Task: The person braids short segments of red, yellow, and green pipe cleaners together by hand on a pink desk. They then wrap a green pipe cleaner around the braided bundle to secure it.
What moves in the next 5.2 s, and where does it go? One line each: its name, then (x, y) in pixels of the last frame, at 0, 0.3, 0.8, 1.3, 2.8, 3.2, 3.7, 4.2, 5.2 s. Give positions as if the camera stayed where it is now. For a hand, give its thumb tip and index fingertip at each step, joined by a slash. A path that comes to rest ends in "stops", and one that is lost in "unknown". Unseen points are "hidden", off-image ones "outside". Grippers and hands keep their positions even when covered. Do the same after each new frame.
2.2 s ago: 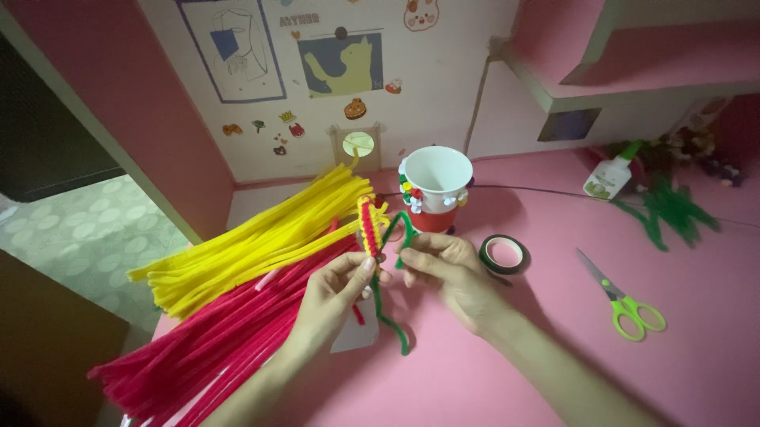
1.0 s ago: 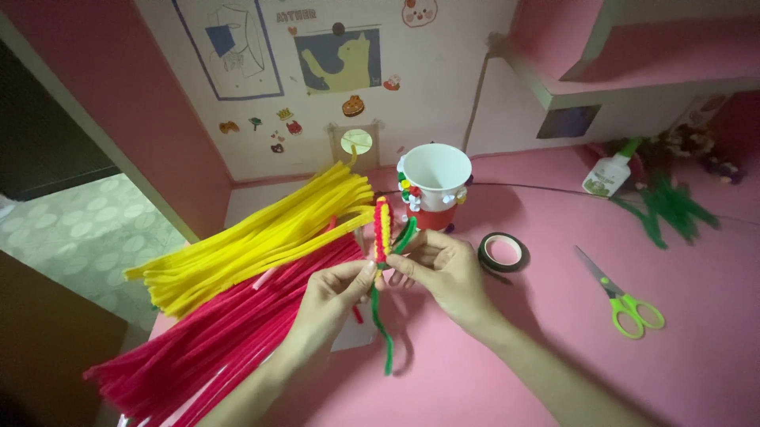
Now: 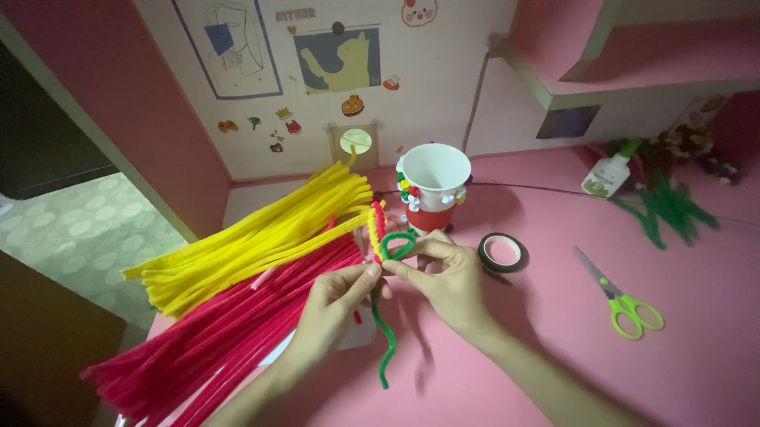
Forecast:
red and yellow braided pipe cleaner bundle with green stem: (379, 247) (375, 246) (376, 247) (374, 249) (371, 251) (371, 248) (366, 248) (369, 247) (370, 264)
left hand: (378, 269)/(396, 293) (376, 265)/(390, 299) (373, 271)/(386, 272) (379, 268)/(392, 277) (376, 269)/(379, 260) (374, 266)/(382, 262) (369, 269)/(377, 261) (373, 266)/(380, 261) (383, 278)/(388, 264)
right hand: (385, 267)/(389, 249) (383, 270)/(384, 255) (387, 272)/(383, 263) (392, 268)/(382, 264) (379, 273)/(375, 263) (382, 273)/(377, 264) (386, 273)/(374, 268) (397, 263)/(380, 262) (387, 271)/(380, 263)

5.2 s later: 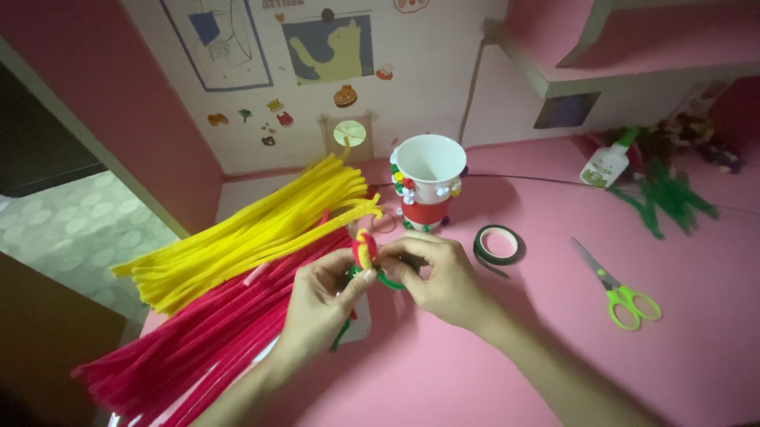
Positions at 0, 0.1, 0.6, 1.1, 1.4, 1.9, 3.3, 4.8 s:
red and yellow braided pipe cleaner bundle with green stem: (365, 259) (361, 253) (358, 239) (364, 241) (364, 241) (360, 238) (367, 240) (361, 258)
left hand: (378, 273)/(382, 258) (374, 271)/(379, 260) (368, 262)/(375, 259) (372, 264)/(379, 255) (380, 263)/(381, 249) (369, 259)/(375, 258) (370, 254)/(380, 260) (379, 273)/(377, 290)
right hand: (382, 265)/(374, 257) (380, 262)/(372, 256) (380, 267)/(378, 252) (381, 268)/(385, 258) (384, 259)/(384, 260) (387, 263)/(381, 251) (387, 245)/(392, 251) (389, 244)/(373, 235)

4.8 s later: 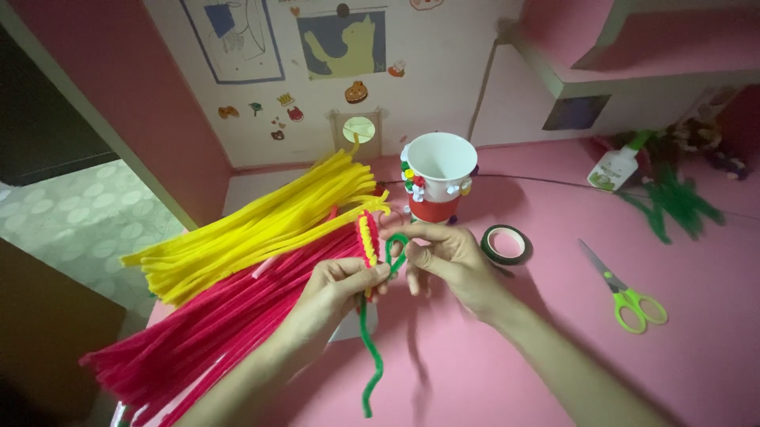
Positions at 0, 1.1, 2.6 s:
right hand: (399, 241)/(382, 231) (415, 236)/(402, 230) (402, 242)/(395, 240)

